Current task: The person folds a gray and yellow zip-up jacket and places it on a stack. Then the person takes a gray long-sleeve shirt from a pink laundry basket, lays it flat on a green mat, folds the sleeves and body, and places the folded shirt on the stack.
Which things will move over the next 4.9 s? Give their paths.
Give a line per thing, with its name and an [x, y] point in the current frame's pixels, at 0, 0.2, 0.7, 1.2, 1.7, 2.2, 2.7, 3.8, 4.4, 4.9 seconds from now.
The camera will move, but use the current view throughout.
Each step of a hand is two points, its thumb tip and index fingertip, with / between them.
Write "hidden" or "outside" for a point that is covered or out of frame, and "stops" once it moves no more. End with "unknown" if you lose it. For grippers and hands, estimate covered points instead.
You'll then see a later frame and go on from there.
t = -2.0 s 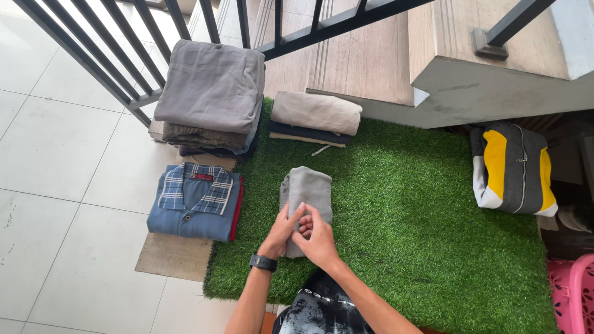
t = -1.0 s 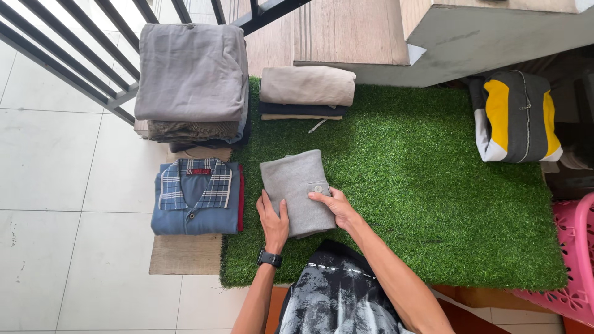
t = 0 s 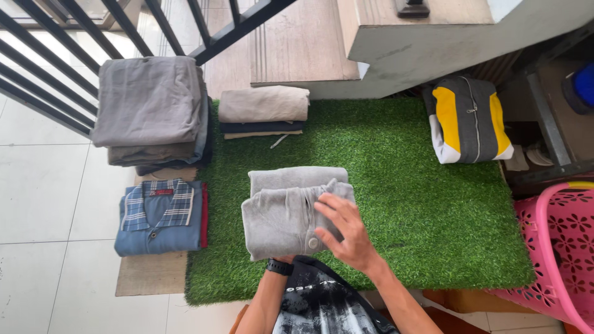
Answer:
gray buttoned shirt: [297, 213] [321, 215] [385, 220] [429, 224] [440, 211] [438, 198] [450, 177] [468, 107] [467, 104] [459, 108]
right hand: [314, 230]/[316, 203] [335, 217]/[342, 185] [413, 203]/[399, 206] [425, 203]/[423, 199] [457, 172]/[456, 169] [477, 164]/[472, 156] [488, 180]/[479, 165] [487, 110]/[496, 94] [485, 108]/[499, 97] [459, 104]/[456, 93]

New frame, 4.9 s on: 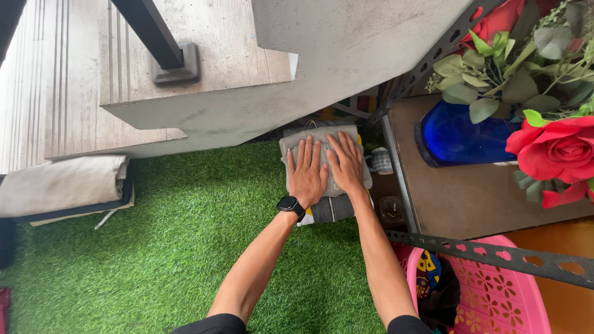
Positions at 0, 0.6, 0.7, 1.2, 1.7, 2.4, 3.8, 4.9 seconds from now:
left hand: [325, 166]/[316, 142] [324, 166]/[316, 142] [322, 170]/[314, 146] [289, 249]/[284, 226] [273, 290]/[272, 269] [260, 310]/[260, 289] [262, 306]/[264, 289] [354, 319]/[354, 297]
right hand: [329, 152]/[330, 136] [330, 151]/[336, 132] [333, 152]/[345, 132] [317, 232]/[343, 217] [309, 286]/[319, 265] [301, 298]/[315, 276] [295, 300]/[312, 275] outside/[354, 322]

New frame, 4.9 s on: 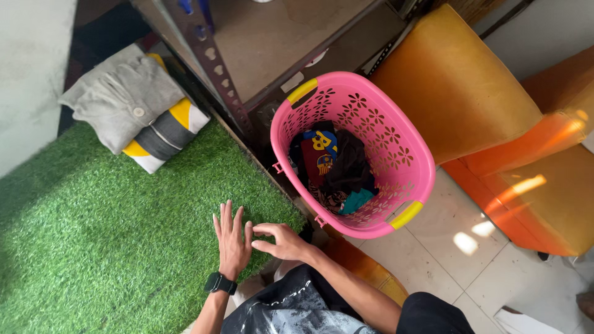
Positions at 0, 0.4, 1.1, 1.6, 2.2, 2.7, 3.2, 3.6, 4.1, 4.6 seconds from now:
black garment: [351, 161] [351, 161] [351, 161] [351, 158] [360, 145] [351, 155] [323, 164] [314, 186] [292, 198] [266, 225]
left hand: [249, 224]/[240, 207] [272, 209]/[254, 188] [275, 207]/[259, 185] [277, 206]/[260, 184] [272, 196]/[263, 183] [313, 180]/[313, 166] [290, 178]/[290, 183] [288, 189]/[288, 187] [264, 211]/[265, 205] [207, 235]/[208, 228]
right hand: [255, 246]/[252, 227] [318, 176]/[318, 166] [329, 191]/[338, 165] [327, 174]/[337, 171] [377, 150]/[374, 150] [343, 171]/[332, 181] [298, 212]/[293, 190] [321, 175]/[319, 164] [299, 190]/[288, 175] [316, 181]/[319, 176]

